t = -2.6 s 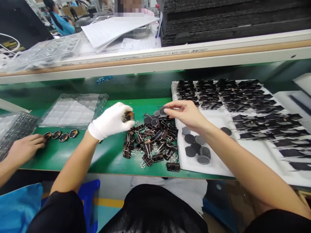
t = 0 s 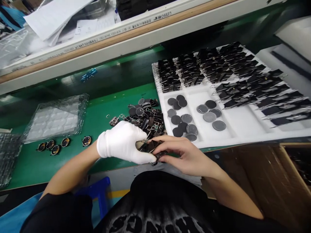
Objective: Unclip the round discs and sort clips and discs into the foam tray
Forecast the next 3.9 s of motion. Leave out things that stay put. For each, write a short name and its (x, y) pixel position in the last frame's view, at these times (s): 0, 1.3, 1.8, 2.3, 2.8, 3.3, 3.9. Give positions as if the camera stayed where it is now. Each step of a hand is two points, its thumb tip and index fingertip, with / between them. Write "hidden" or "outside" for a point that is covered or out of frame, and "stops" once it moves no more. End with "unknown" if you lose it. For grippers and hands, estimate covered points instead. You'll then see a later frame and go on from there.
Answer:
round black and copper component: (156, 157) (192, 136) (179, 147) (173, 152) (178, 129) (175, 129) (180, 131)
dark grey round disc: hidden (192, 133) (179, 145) (178, 136) (177, 128) (174, 128) (180, 129)
black binder clip: (149, 147) (204, 130) (189, 143) (182, 148) (188, 125) (184, 126) (191, 129)
left hand: (152, 156)/(133, 147) (163, 156)/(155, 139) (163, 132)/(157, 136) (164, 152)/(143, 148) (157, 140)/(148, 147) (155, 142)/(147, 149) (160, 136)/(157, 146)
right hand: (158, 160)/(151, 156) (193, 133)/(194, 126) (178, 151)/(180, 140) (171, 156)/(168, 148) (176, 127)/(178, 125) (170, 129)/(175, 125) (176, 134)/(181, 128)

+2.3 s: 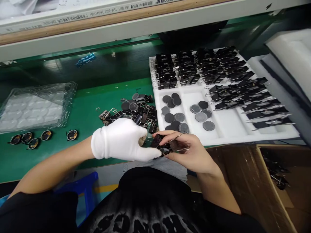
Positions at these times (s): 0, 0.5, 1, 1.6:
round black and copper component: (165, 150) (171, 127) (168, 127) (173, 129)
dark grey round disc: (171, 135) (170, 126) (168, 126) (174, 128)
black binder clip: (174, 146) (181, 124) (177, 124) (184, 128)
black binder clip: (156, 140) (158, 131) (156, 132) (161, 133)
left hand: (155, 150)/(134, 145) (149, 138)/(139, 145) (147, 139)/(138, 147) (153, 134)/(148, 144)
right hand: (162, 154)/(160, 146) (169, 125)/(172, 123) (163, 127)/(169, 123) (169, 132)/(174, 127)

